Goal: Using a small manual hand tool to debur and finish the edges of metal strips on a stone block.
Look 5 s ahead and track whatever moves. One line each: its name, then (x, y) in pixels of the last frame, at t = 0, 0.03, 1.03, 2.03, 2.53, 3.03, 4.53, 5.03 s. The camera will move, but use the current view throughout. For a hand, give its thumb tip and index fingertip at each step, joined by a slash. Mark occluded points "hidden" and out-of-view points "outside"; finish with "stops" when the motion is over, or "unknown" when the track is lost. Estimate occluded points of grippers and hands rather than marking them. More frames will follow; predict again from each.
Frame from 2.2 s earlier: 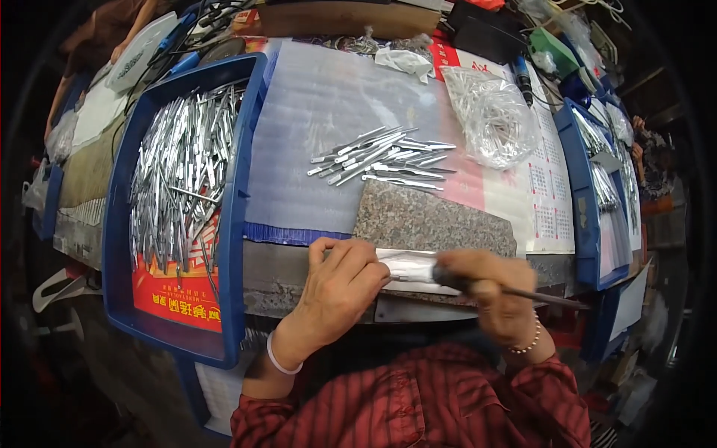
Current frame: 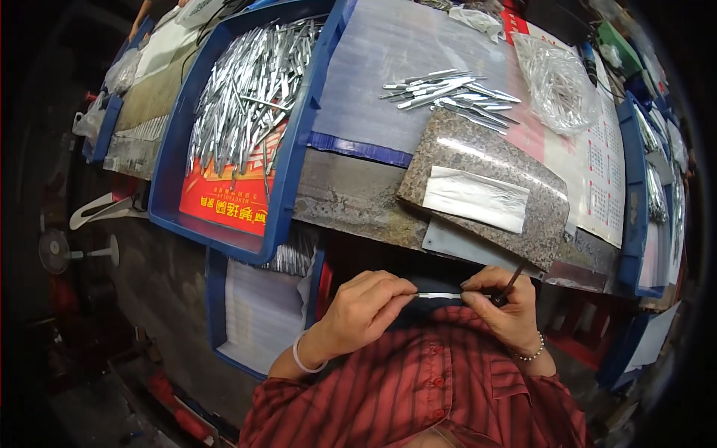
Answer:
small dark metal hand tool with thin handle: (506, 290) (504, 289) (427, 307) (471, 304) (490, 305) (610, 337) (561, 268) (551, 287)
left hand: (406, 297)/(410, 288) (405, 298)/(410, 289) (291, 258)/(287, 259) unknown
right hand: (464, 297)/(466, 286) (462, 297)/(464, 287) (411, 318)/(411, 305) (456, 312)/(451, 301) (468, 311)/(464, 303) (569, 355)/(570, 362) (542, 281)/(539, 235) (527, 300)/(518, 290)

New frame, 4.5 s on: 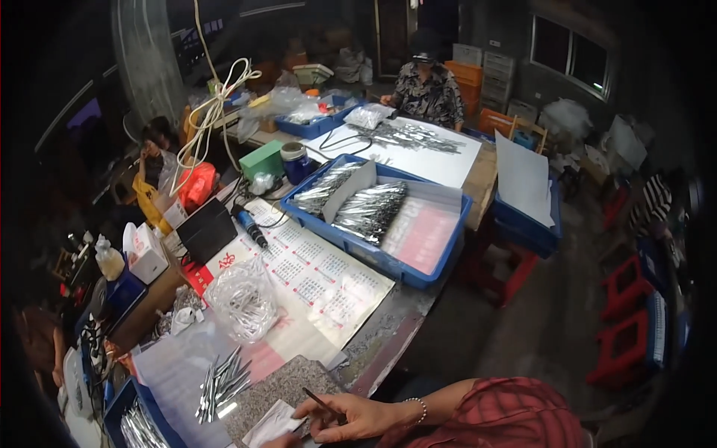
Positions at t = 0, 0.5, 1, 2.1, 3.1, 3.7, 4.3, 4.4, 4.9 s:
small dark metal hand tool with thin handle: (329, 410) (339, 423) (268, 322) (354, 423) outside outside (372, 406) (300, 420) (288, 414)
shiny metal strip: hidden hidden outside outside outside outside (286, 431) stops
short silvery insert piece: hidden hidden hidden (326, 447) outside hidden hidden hidden hidden
left hand: (301, 447)/(290, 435) outside outside outside/(304, 446) outside outside (281, 447)/(273, 440) stops
right hand: (317, 438)/(295, 420) outside (264, 343)/(266, 337) (352, 445)/(337, 443) outside outside (342, 421)/(335, 415) (286, 435)/(275, 427) (268, 427)/(279, 418)

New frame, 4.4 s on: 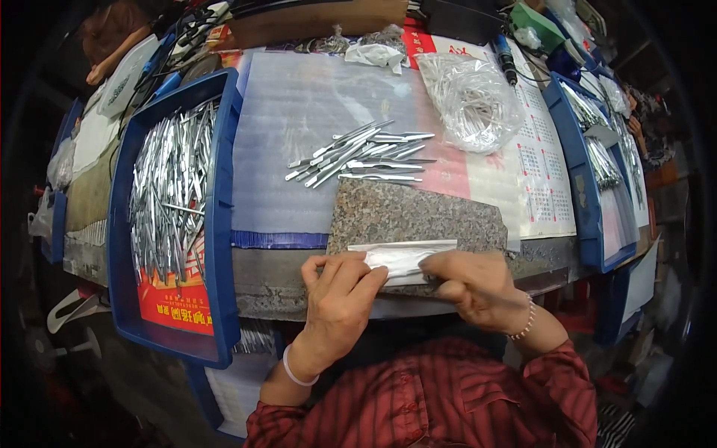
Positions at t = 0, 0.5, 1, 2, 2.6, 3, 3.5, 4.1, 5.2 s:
small dark metal hand tool with thin handle: (479, 290) (497, 280) (444, 284) (527, 308) (574, 415) (561, 447) (500, 393) (461, 378) (513, 366)
shiny metal strip: (406, 274) (409, 275) (383, 278) (398, 278) (381, 262) (375, 293) (251, 365) hidden hidden
left hand: (378, 284)/(384, 273) (372, 289)/(381, 273) (356, 284)/(360, 276) (354, 281)/(355, 275) (330, 280)/(332, 275) (324, 312)/(325, 310) (247, 385)/(245, 386) (259, 387)/(259, 368) (458, 349)/(471, 291)
right hand: (431, 288)/(431, 270) (462, 277)/(447, 262) (400, 290)/(406, 275) (477, 290)/(462, 280) outside outside (486, 418)/(465, 417) (433, 403)/(422, 401) (477, 396)/(467, 398)

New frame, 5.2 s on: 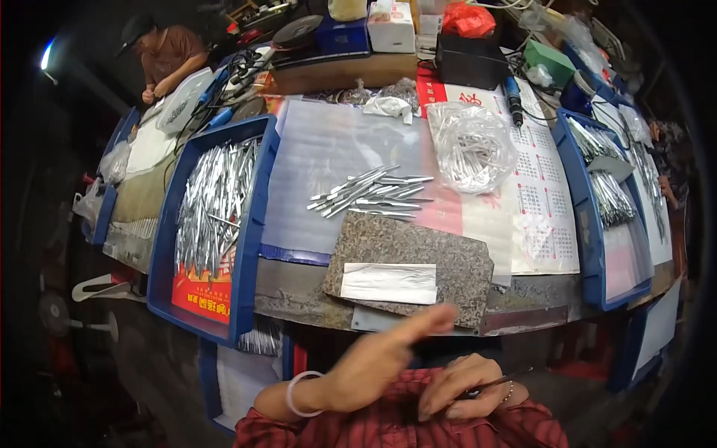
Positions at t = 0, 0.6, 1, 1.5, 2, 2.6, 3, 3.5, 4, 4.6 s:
small dark metal hand tool with thin handle: (479, 389) (489, 349) (473, 347) (508, 322) (540, 224) (486, 137) (496, 133) (515, 221) (463, 337) (472, 371)
shiny metal strip: hidden hidden hidden (436, 341) (380, 364) (391, 359) (385, 370) (390, 366) (406, 362) (412, 376)
left hand: (416, 351)/(443, 307) (357, 165)/(353, 166) (362, 165)/(369, 159) (428, 352)/(434, 327) (371, 367)/(379, 360) (388, 355)/(399, 344) (379, 360)/(394, 349) (379, 352)/(390, 336) (403, 349)/(410, 342) (397, 351)/(406, 337)
right hand: (438, 410)/(427, 409) (453, 359)/(444, 359) (439, 358)/(427, 357) (465, 329)/(467, 327) (503, 235)/(502, 236) (490, 148)/(485, 134) (500, 156)/(500, 154) (487, 260)/(480, 240) (439, 369)/(424, 359) (437, 376)/(431, 359)

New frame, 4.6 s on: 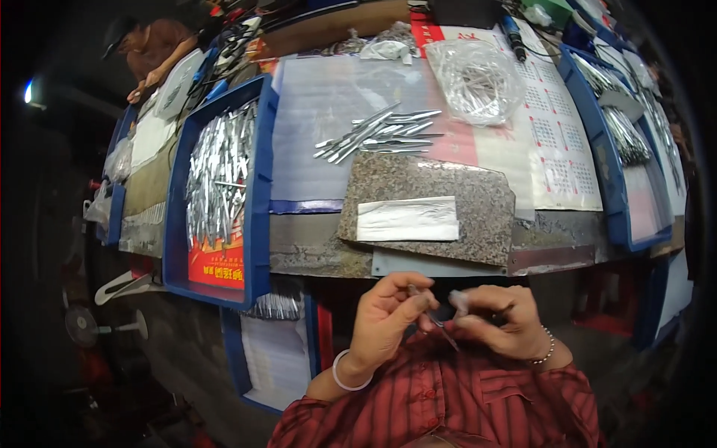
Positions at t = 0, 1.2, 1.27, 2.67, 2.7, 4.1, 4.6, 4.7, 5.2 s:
small dark metal hand tool with thin handle: (501, 315) (465, 332) (489, 306) (440, 272) (427, 268) (485, 264) (472, 291) (467, 293) (461, 297)
shiny metal strip: (437, 324) (431, 291) (432, 268) (402, 233) (400, 234) (403, 292) (399, 312) stops
left hand: (419, 298)/(427, 281) (413, 294)/(418, 284) (402, 271)/(405, 263) (365, 242)/(365, 233) (364, 242)/(364, 234) (364, 299)/(360, 295) (362, 322)/(364, 314) (363, 326)/(364, 316) (376, 326)/(377, 315)
right hand: (464, 323)/(456, 303) (456, 305)/(446, 290) (464, 281)/(462, 262) (386, 261)/(395, 239) (381, 266)/(392, 240) (443, 287)/(439, 280) (434, 307)/(430, 300) (431, 308)/(428, 302) (426, 306)/(421, 301)

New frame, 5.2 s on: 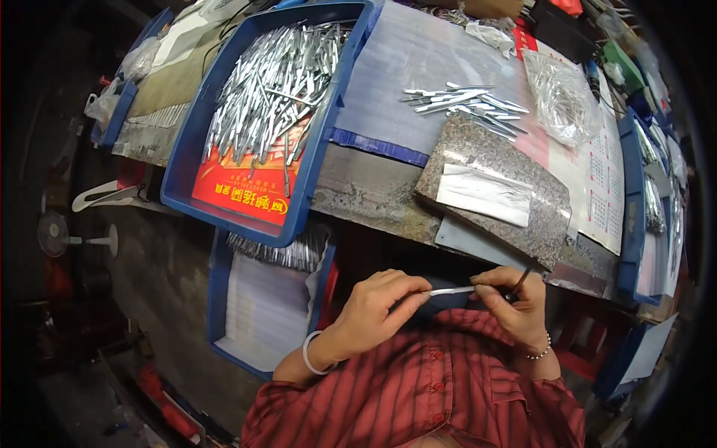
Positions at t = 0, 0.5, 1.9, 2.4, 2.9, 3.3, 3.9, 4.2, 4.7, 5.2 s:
small dark metal hand tool with thin handle: (516, 288) (571, 254) hidden hidden hidden hidden (571, 269) (546, 296) (574, 111) (558, 94)
shiny metal strip: (450, 291) (484, 208) (409, 254) hidden hidden hidden hidden hidden hidden hidden
shiny metal strip: hidden hidden hidden hidden hidden hidden hidden (491, 290) (467, 289) (468, 287)
left hand: (421, 299)/(426, 288) (456, 209)/(460, 199) (371, 266)/(367, 262) (259, 259)/(256, 257) (374, 245)/(379, 235) (443, 93)/(438, 84) (489, 224)/(491, 220) (477, 278)/(483, 273) (452, 274)/(459, 272) (459, 272)/(465, 272)
right hand: (480, 289)/(476, 283) (589, 252)/(541, 220) unknown

